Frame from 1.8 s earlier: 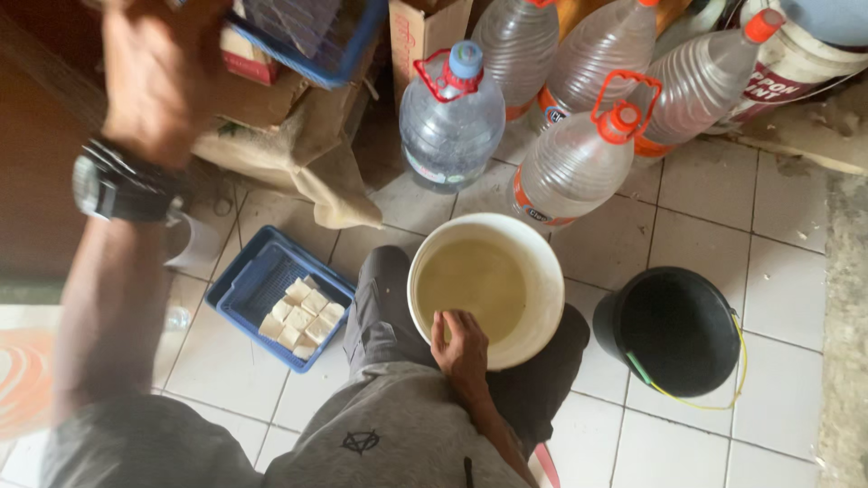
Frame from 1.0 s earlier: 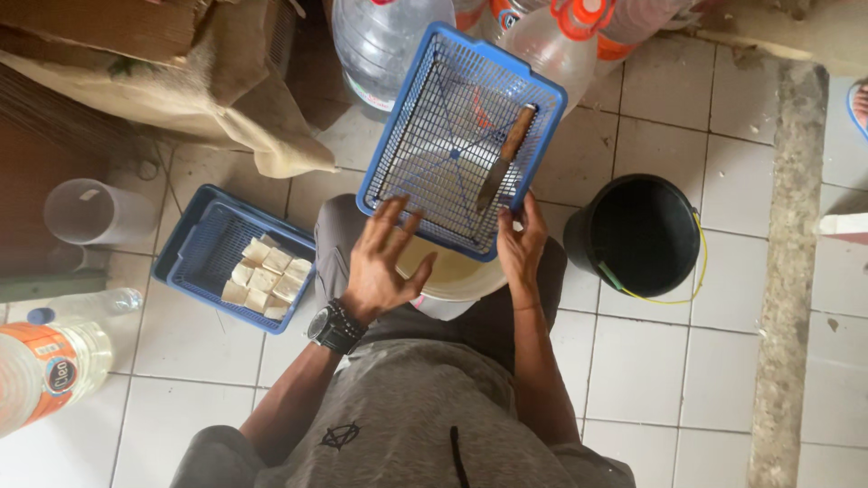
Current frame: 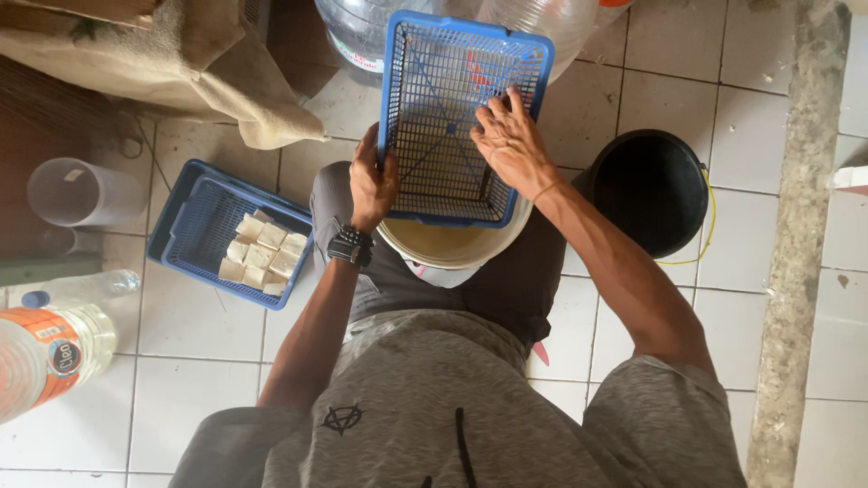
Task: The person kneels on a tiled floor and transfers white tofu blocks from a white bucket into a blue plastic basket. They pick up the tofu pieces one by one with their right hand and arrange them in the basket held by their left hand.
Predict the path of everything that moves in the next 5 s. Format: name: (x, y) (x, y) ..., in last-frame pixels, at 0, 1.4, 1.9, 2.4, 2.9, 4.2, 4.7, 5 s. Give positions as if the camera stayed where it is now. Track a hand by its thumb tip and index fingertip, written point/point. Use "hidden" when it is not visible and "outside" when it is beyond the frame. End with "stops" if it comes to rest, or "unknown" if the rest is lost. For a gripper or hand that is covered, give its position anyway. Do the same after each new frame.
blue plastic mesh basket: (458, 121) (484, 136) (447, 129) (460, 117) (441, 94) (465, 93) stops
wooden-handled knife: (499, 136) (578, 319) (560, 335) (548, 317) hidden hidden hidden hidden
left hand: (389, 151)/(381, 126) (424, 155)/(416, 160) (390, 143)/(381, 161) (395, 134)/(391, 148) (376, 117)/(382, 134) (393, 122)/(384, 113) stops
right hand: (481, 140)/(484, 131) (566, 317)/(577, 323) (553, 330)/(562, 337) (570, 312)/(566, 321) (455, 206)/(443, 185) (446, 177)/(443, 155) stops

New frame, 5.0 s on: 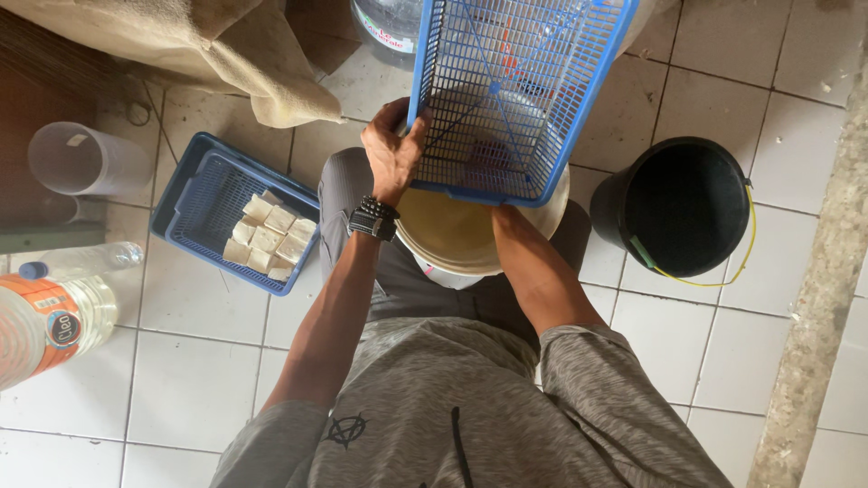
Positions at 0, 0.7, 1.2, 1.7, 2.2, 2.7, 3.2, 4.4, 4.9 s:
blue plastic mesh basket: (506, 84) (476, 66) (468, 63) (476, 64) (483, 68) (480, 68) (484, 69) stops
white tofu block: hidden hidden hidden (486, 214) (433, 141) (433, 134) stops
left hand: (425, 113)/(414, 101) (404, 106)/(396, 87) (407, 112)/(379, 67) (409, 104)/(397, 66) (412, 101)/(409, 72) stops
right hand: (464, 164)/(467, 139) (453, 162)/(458, 137) (458, 157)/(464, 131) (485, 224)/(487, 202) (435, 144)/(429, 119) (501, 229)/(487, 222) (477, 175)/(473, 168) (462, 177)/(461, 157) (453, 180)/(452, 154)

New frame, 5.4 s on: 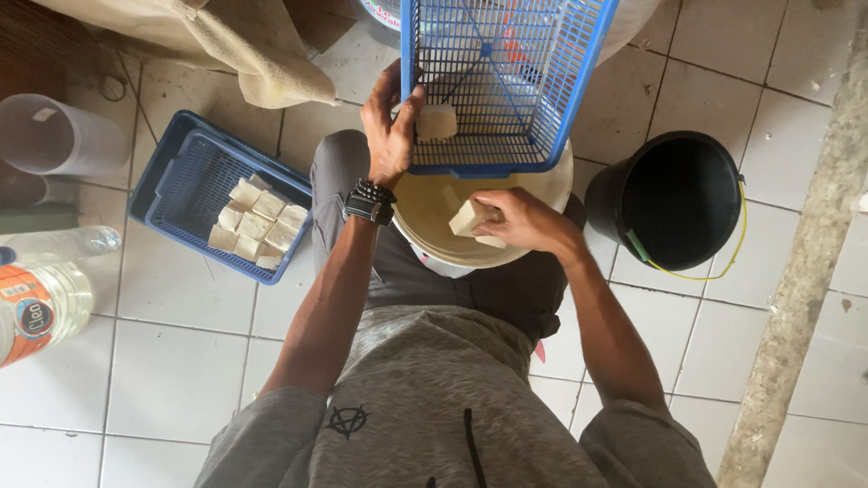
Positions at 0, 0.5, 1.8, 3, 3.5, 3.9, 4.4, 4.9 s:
white tofu block: (469, 217) (474, 126) stops
white tofu block: (491, 240) hidden (501, 130) stops
right hand: (475, 228)/(471, 203) (481, 132)/(475, 104) (434, 205)/(430, 164) (430, 237)/(423, 205) (430, 238)/(424, 208) (432, 239)/(425, 210) (430, 239)/(421, 212) (456, 238)/(447, 207)

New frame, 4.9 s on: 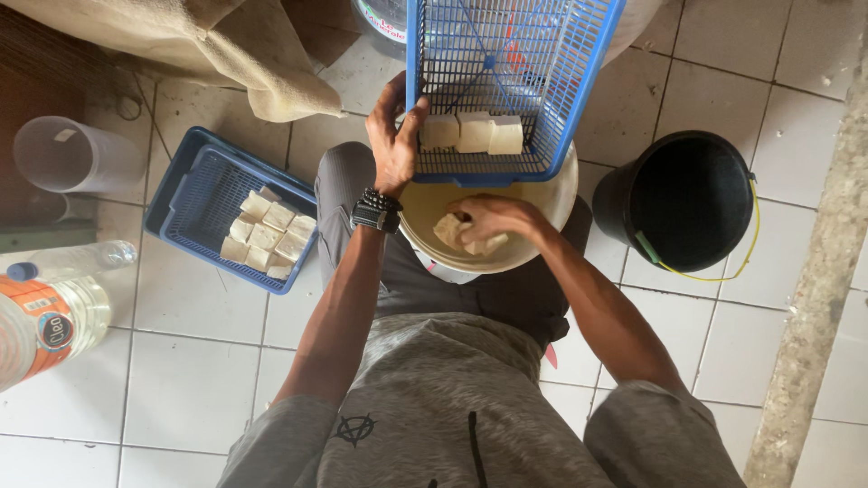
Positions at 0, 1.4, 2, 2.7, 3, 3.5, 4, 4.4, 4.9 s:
white tofu block: (449, 230) (443, 105) stops
white tofu block: (471, 240) (481, 96) (480, 101) stops
white tofu block: (494, 244) (495, 113) (467, 128) (469, 129) (479, 133) (518, 104) stops
right hand: (460, 244)/(450, 214) (467, 86)/(477, 69) (452, 124)/(464, 51) (471, 140)/(475, 120) (478, 146)/(477, 127) (518, 98)/(521, 79) (529, 111)/(521, 81) (480, 245)/(472, 236) (451, 174)/(449, 157)

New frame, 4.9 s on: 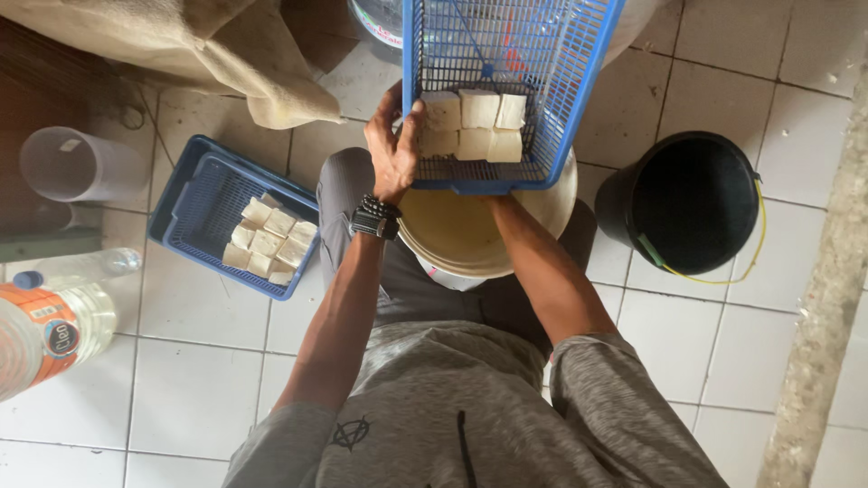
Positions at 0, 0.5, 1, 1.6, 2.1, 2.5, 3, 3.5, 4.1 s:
blue plastic mesh basket: (499, 70) (513, 69) (517, 72) (517, 68) (518, 67) (518, 67) stops
right hand: (453, 177)/(451, 161) (436, 179)/(433, 154) (423, 188)/(419, 155) (403, 174)/(406, 136) (412, 176)/(410, 134) (413, 191)/(409, 151) (417, 197)/(414, 149) (424, 204)/(420, 166) (424, 218)/(417, 191)

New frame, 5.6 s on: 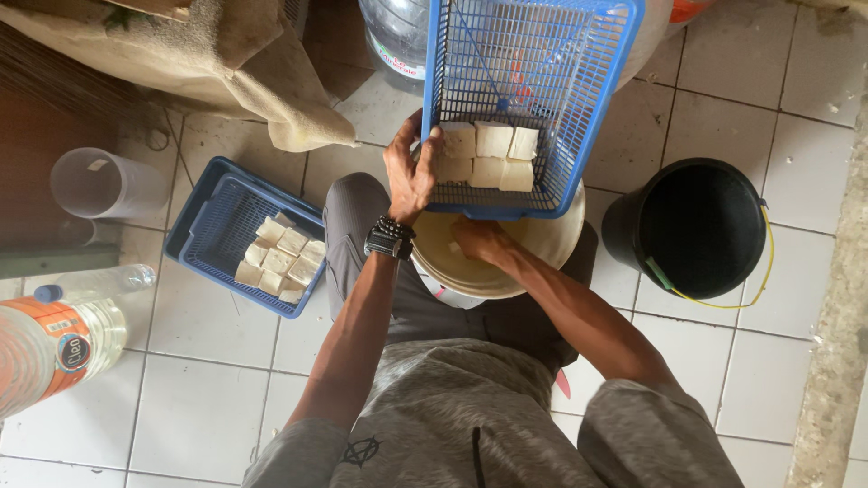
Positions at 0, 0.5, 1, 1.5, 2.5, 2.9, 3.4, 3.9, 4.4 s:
white tofu block: hidden (493, 221) (461, 105) (462, 113) (462, 109) (462, 108) (464, 111) stops
white tofu block: hidden (490, 245) (467, 133) (507, 98) (502, 106) (501, 105) (504, 107) stops
left hand: (434, 129)/(427, 108) (439, 130)/(440, 123) stops
right hand: (468, 245)/(466, 241) (499, 258)/(495, 243) (473, 141)/(472, 115) (510, 110)/(524, 100) (491, 271)/(486, 270) (484, 197)/(480, 195) (481, 188)/(477, 186) (480, 194)/(477, 190) (476, 195)/(472, 191)

